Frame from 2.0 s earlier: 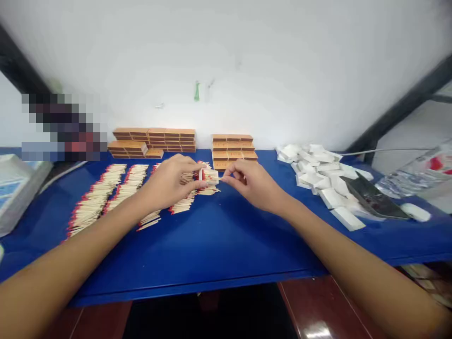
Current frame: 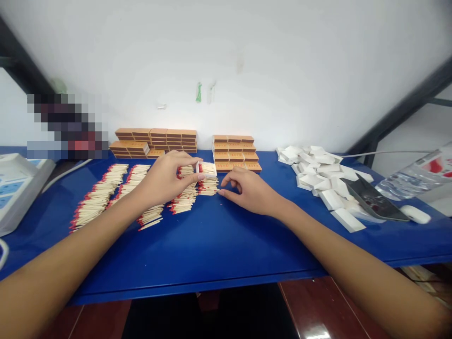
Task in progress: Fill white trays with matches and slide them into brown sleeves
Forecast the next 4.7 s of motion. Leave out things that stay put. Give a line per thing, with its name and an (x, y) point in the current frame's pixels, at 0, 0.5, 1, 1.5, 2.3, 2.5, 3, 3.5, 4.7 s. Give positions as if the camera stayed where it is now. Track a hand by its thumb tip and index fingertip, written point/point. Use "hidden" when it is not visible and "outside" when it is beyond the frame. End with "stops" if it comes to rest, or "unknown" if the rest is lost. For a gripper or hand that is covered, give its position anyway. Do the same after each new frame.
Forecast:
white matchbox tray: (207, 170) (206, 170) (207, 173) (217, 181) (216, 180) (211, 173) (209, 169) stops
red-tipped match: hidden (217, 191) (220, 176) (216, 177) hidden hidden hidden hidden hidden
left hand: (211, 175)/(205, 166) (209, 175)/(205, 167) (212, 180)/(206, 168) (219, 190)/(213, 186) (220, 188)/(216, 178) (215, 179)/(209, 167) (211, 174)/(207, 163) stops
right hand: (221, 191)/(224, 189) (219, 190)/(222, 192) (229, 176)/(232, 179) (224, 179)/(225, 182) (223, 182)/(223, 183) (223, 178)/(225, 181) (221, 191)/(223, 194) (218, 191)/(219, 193) (222, 194)/(224, 196)

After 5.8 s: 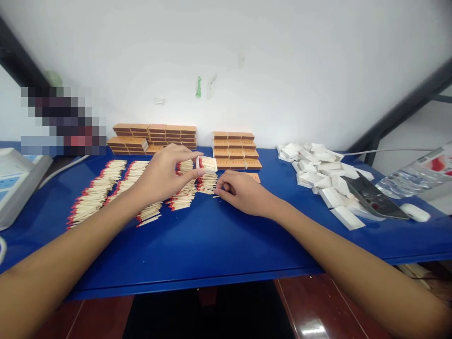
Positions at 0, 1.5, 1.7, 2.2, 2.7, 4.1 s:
red-tipped match: hidden (206, 197) (205, 199) (216, 173) (216, 170) hidden
left hand: (211, 171)/(206, 159) (209, 171)/(204, 158) (210, 172)/(204, 159) (212, 178)/(206, 165) (215, 179)/(210, 165) (210, 172)/(205, 160)
right hand: (219, 190)/(221, 195) (212, 198)/(214, 196) (212, 197)/(215, 199) (224, 174)/(228, 176) (224, 172)/(226, 175) (223, 188)/(224, 192)

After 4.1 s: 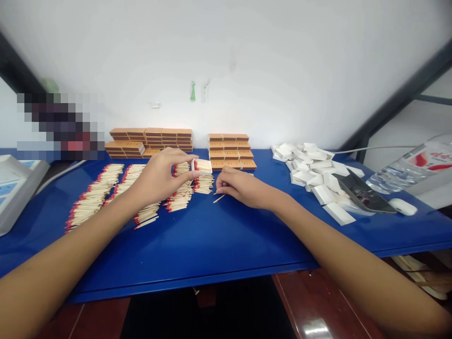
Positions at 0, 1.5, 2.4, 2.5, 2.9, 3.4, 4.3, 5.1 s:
white matchbox tray: (202, 168) (202, 170) (203, 170) (203, 171) (205, 173) (211, 176) (214, 174) (215, 178)
red-tipped match: (220, 199) (217, 200) (219, 179) (219, 178) (226, 163) (216, 170) hidden hidden
left hand: (206, 174)/(201, 162) (206, 176)/(200, 164) (207, 176)/(201, 165) (208, 178)/(201, 168) (210, 180)/(204, 166) (214, 183)/(210, 169) (217, 180)/(214, 170) (214, 185)/(216, 172)
right hand: (219, 189)/(221, 193) (217, 199)/(219, 200) (219, 181)/(216, 183) (219, 179)/(213, 181) (225, 164)/(225, 168) (215, 170)/(217, 169) (218, 170)/(218, 168) (214, 173)/(212, 171)

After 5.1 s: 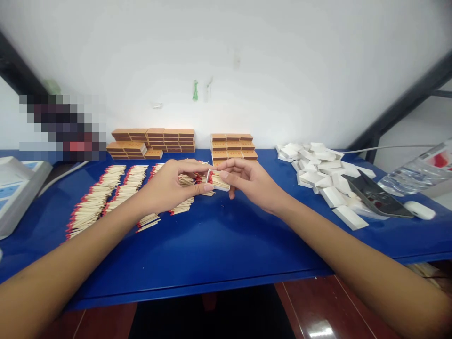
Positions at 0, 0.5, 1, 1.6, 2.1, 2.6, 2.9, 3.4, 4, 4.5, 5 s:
white matchbox tray: (219, 180) (217, 177) (216, 174) (205, 163) (205, 164) (206, 165) (206, 165) (205, 166) (205, 169) (212, 176) (217, 182)
red-tipped match: hidden hidden hidden (206, 194) (211, 195) (215, 196) (216, 195) (217, 194) (219, 191) (219, 170) (217, 176)
left hand: (218, 187)/(219, 173) (218, 185)/(217, 170) (217, 181)/(215, 168) (209, 169)/(204, 159) (206, 169)/(203, 160) (207, 170)/(204, 160) (208, 170)/(205, 161) (207, 172)/(203, 164) (206, 174)/(204, 163) (215, 183)/(210, 168) (219, 188)/(215, 176)
right hand: (218, 174)/(215, 172) (221, 169)/(214, 171) (224, 162)/(216, 172) (216, 196)/(217, 199) (217, 194)/(221, 197) (220, 196)/(226, 199) (220, 196)/(226, 199) (221, 194)/(229, 197) (222, 191)/(232, 196) (226, 172)/(233, 176) (223, 178)/(227, 180)

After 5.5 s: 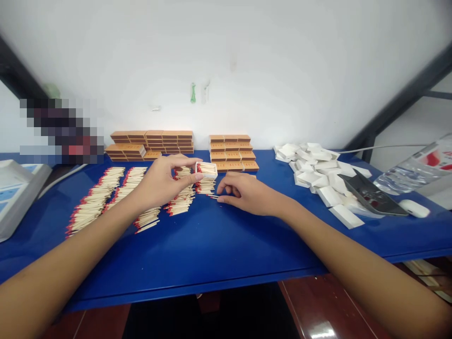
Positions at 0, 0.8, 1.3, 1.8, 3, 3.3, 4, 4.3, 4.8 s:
white matchbox tray: (207, 170) (217, 183) (217, 183) (218, 183) (217, 181) (219, 179) (221, 176) stops
red-tipped match: (215, 198) (219, 178) hidden hidden hidden hidden hidden hidden hidden
left hand: (208, 175)/(206, 165) (219, 190)/(215, 179) (218, 188)/(215, 177) (218, 189)/(217, 174) (199, 176)/(196, 164) (146, 149)/(142, 143) (137, 148)/(135, 149) (140, 148)/(138, 148) (145, 147)/(140, 143)
right hand: (218, 200)/(220, 197) (218, 179)/(223, 181) (221, 178)/(225, 181) (213, 173)/(217, 179) (217, 172)/(219, 179) (219, 168)/(223, 176) (220, 166)/(224, 174) stops

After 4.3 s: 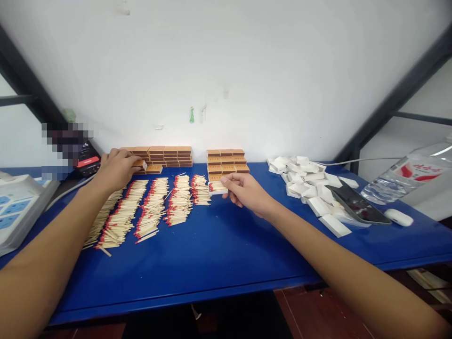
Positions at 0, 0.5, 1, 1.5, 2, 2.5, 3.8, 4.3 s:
brown matchbox sleeve: (138, 162) (141, 161) (192, 186) (196, 183) (201, 184) (203, 187) (204, 184) (208, 185)
left hand: (144, 162)/(141, 163) (149, 162)/(144, 158) (202, 194)/(200, 182) (206, 192)/(202, 179) (204, 193)/(205, 178) (206, 195)/(206, 180) (209, 194)/(206, 178) (212, 197)/(212, 180)
right hand: (217, 178)/(221, 186) (216, 178)/(221, 184) (218, 173)/(222, 177) (215, 179)/(220, 179) (214, 180)/(219, 181) (212, 186)/(216, 185) (225, 169)/(216, 169) (213, 187)/(209, 170)

